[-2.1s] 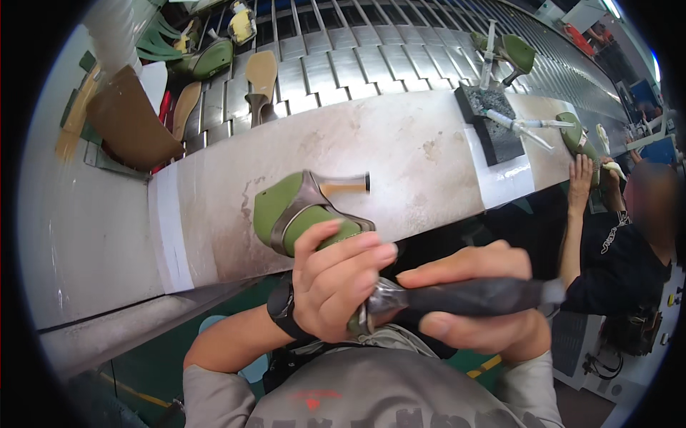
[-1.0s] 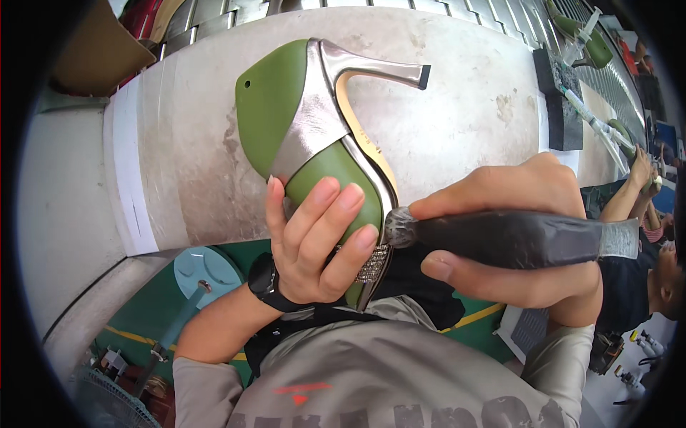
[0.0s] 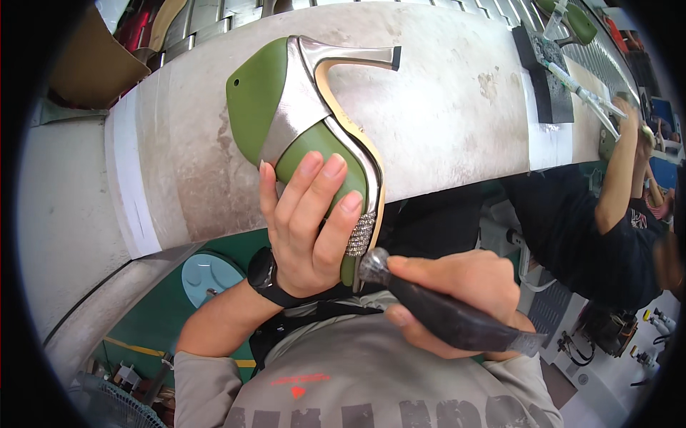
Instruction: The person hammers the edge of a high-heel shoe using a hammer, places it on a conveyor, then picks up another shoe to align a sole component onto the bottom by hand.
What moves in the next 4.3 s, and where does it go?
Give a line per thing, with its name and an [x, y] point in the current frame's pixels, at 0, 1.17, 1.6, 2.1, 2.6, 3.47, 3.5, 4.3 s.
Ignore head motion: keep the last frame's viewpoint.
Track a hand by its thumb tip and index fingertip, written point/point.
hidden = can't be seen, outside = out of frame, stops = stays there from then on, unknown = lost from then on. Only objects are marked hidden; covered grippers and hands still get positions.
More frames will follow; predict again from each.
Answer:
hammer with dark metal head: [450, 316] [486, 165] [443, 129] [428, 69] [443, 97] [424, 101] [420, 99] [390, 79]
metallic high-heel shoe on green last: [313, 144] [308, 170] [330, 183] [310, 154] [286, 129] [272, 128] [273, 128] [273, 135]
left hand: [362, 214]/[348, 193] [364, 240]/[368, 231] [375, 251]/[375, 237] [362, 239]/[362, 216] [289, 66]/[298, 38] [282, 66]/[290, 39] [283, 66]/[292, 39] [277, 73]/[286, 43]
right hand: [391, 309]/[394, 258] [426, 184]/[404, 150] [364, 122]/[361, 106] [347, 114]/[338, 88] [410, 82]/[397, 72] [410, 64]/[381, 82] [404, 61]/[378, 80] [350, 36]/[346, 60]

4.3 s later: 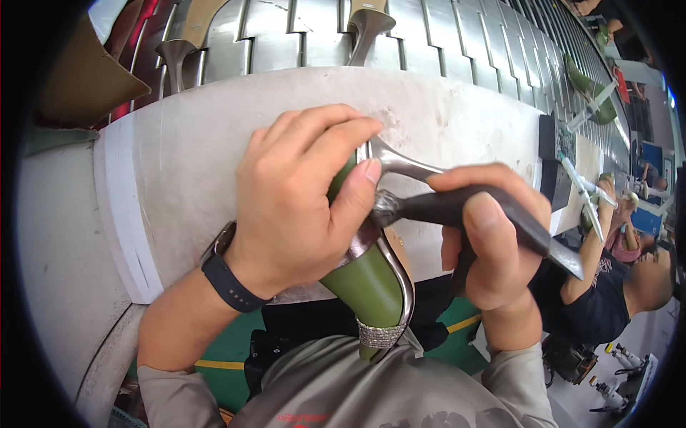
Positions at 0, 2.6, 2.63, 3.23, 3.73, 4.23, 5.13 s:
hammer with dark metal head: [466, 207] [488, 192] [490, 192] [506, 179] stops
metallic high-heel shoe on green last: [362, 251] outside outside [487, 11] stops
soleless metallic shoe on green last: hidden outside outside outside outside outside [155, 90]
tan sole with heel: [368, 24] [368, 24] [368, 24] outside [544, 34] [505, 35] [532, 134]
left hand: [356, 163]/[368, 125] outside outside [346, 6]/[324, 6] [457, 65]/[452, 46] outside [162, 201]/[105, 109]
right hand: [470, 191]/[438, 181] [459, 166]/[474, 152] [457, 166]/[471, 152] [487, 140]/[503, 120] [422, 106]/[444, 28] [458, 90]/[455, 62] [474, 133]/[517, 88]

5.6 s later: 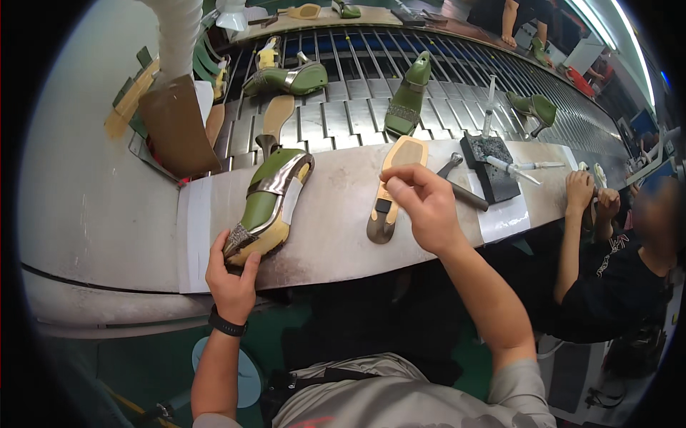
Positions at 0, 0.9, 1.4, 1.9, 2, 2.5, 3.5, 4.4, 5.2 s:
soleless metallic shoe on green last: [270, 203] [226, 179] [256, 175] [323, 192] [310, 193] [242, 197] [218, 196] [313, 206] [182, 210]
tan sole with heel: [396, 184] [386, 185] [407, 293] [370, 281] [353, 273] [336, 274] [340, 285] [390, 203] [263, 301]
left hand: [256, 251]/[230, 227] [188, 158]/[200, 138] [210, 135]/[252, 114] [330, 193]/[357, 151] [286, 202]/[353, 157] [321, 302]/[347, 186] [309, 272]/[345, 190] [335, 122]/[380, 101] [208, 261]/[239, 227]
right hand: [386, 186]/[382, 178] [376, 219]/[386, 207] [413, 305]/[398, 294] [370, 301]/[344, 303] [356, 293]/[338, 304] [348, 308]/[336, 311] [338, 313]/[327, 317] [411, 188]/[369, 210] [288, 325]/[306, 337]

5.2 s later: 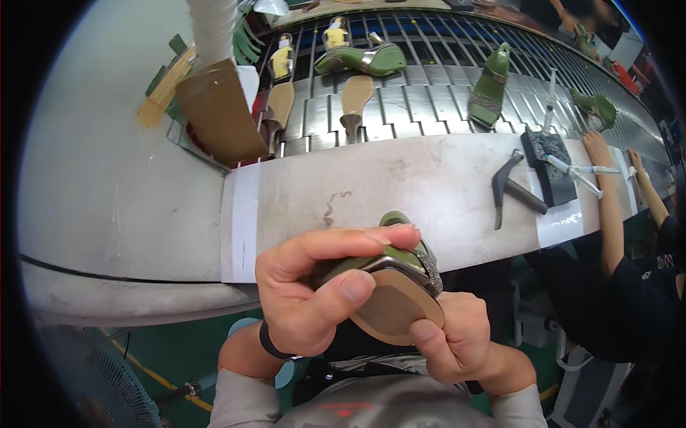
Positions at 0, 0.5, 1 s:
soleless metallic shoe on green last: [394, 257] [362, 242] [363, 179]
tan sole with heel: [394, 307] [341, 291] [375, 218]
left hand: [357, 280]/[382, 240] [319, 234]/[312, 210] [364, 113]/[387, 98]
right hand: [408, 325]/[415, 332] [355, 317]/[377, 319] [398, 229]/[393, 252]

